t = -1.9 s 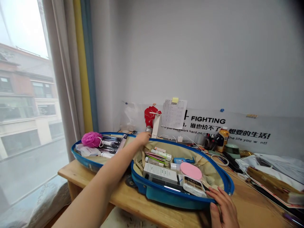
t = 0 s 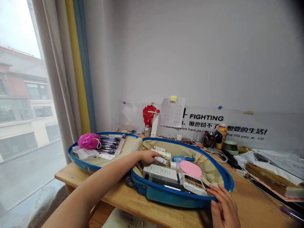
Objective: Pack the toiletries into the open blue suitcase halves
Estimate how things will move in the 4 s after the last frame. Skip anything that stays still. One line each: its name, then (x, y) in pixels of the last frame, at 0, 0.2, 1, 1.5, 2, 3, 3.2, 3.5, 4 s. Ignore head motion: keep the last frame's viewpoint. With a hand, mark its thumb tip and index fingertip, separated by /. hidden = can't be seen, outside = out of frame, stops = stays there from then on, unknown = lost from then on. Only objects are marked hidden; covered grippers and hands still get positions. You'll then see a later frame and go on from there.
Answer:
short white tube with round cap: (107, 156) (107, 156) (107, 156) (109, 157) (135, 137) (161, 155) (160, 155) (160, 155) (158, 154)
left hand: (155, 160)/(162, 156) (156, 162)/(163, 157) (146, 142)/(147, 139) (109, 158)/(108, 154) (133, 143)/(132, 137) (158, 157)/(158, 152) (159, 159)/(158, 154) (159, 153)/(159, 148) (105, 138)/(102, 133)

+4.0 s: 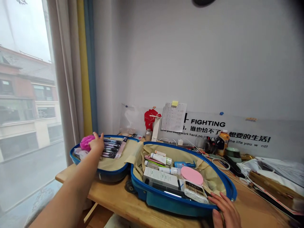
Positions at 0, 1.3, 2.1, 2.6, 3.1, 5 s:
magenta bath pouf: (87, 142) (208, 177) (211, 182) stops
white wet wipes pack: (82, 154) (82, 154) (82, 154) (90, 147) (97, 141) (182, 175)
left hand: (106, 141)/(104, 135) (196, 182)/(202, 170) (122, 146)/(120, 142) unknown

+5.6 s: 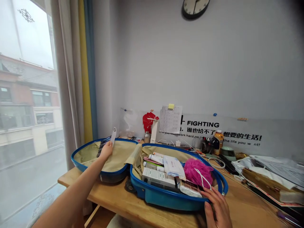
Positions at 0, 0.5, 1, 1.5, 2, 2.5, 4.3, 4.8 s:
blue suitcase: (149, 174) (149, 174) (149, 174) (149, 174) (149, 173) (164, 174) (174, 173) (174, 173)
toothbrush multipack: (107, 144) (131, 136) (153, 165) (152, 167) (152, 168) (152, 168) (180, 166) (182, 156)
left hand: (116, 140)/(115, 140) (130, 151)/(133, 149) (149, 174)/(154, 174) (141, 176)/(146, 165) (114, 175)/(117, 173) (138, 182)/(143, 183) (110, 185)/(115, 180) (110, 185)/(115, 180)
right hand: (206, 204)/(201, 192) (206, 203)/(202, 193) (206, 203)/(201, 192) (205, 203)/(202, 193) (205, 206)/(209, 200) (223, 189)/(225, 187) (195, 177)/(188, 176) unknown

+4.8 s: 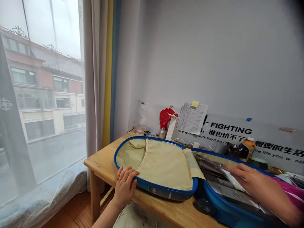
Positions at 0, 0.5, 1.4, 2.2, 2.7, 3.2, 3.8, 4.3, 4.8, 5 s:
toothbrush multipack: (218, 163) (226, 151) (146, 168) stops
white wet wipes pack: (237, 181) (237, 181) (237, 181) (237, 181) (237, 181) (237, 181) (237, 181) (237, 181) (237, 181) (231, 174)
short white tube with round cap: hidden (208, 166) (208, 166) (206, 165) (205, 164) (191, 166) (170, 169) (163, 175) (164, 172) (164, 172)

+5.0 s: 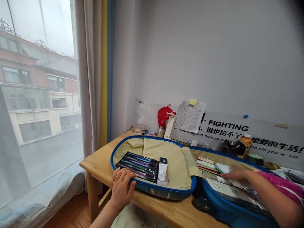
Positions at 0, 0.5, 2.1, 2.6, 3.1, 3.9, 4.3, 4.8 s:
white wet wipes pack: (229, 172) hidden (142, 148) stops
pink round compact: hidden hidden hidden (249, 184) (209, 170) (133, 142) (125, 155) (132, 157)

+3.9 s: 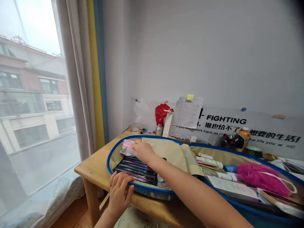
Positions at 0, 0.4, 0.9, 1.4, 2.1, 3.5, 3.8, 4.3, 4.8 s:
magenta bath pouf: (261, 177) (261, 177) (261, 177) (178, 160) (133, 151) (122, 155) stops
pink round compact: (129, 144) (120, 160) (125, 164) stops
small white and orange box: (205, 156) (205, 156) (205, 156) (205, 156) (205, 156) (205, 156) (203, 154) (202, 144) (154, 152)
right hand: (131, 149)/(131, 149) (118, 167)/(118, 170) (184, 139)/(184, 140) unknown

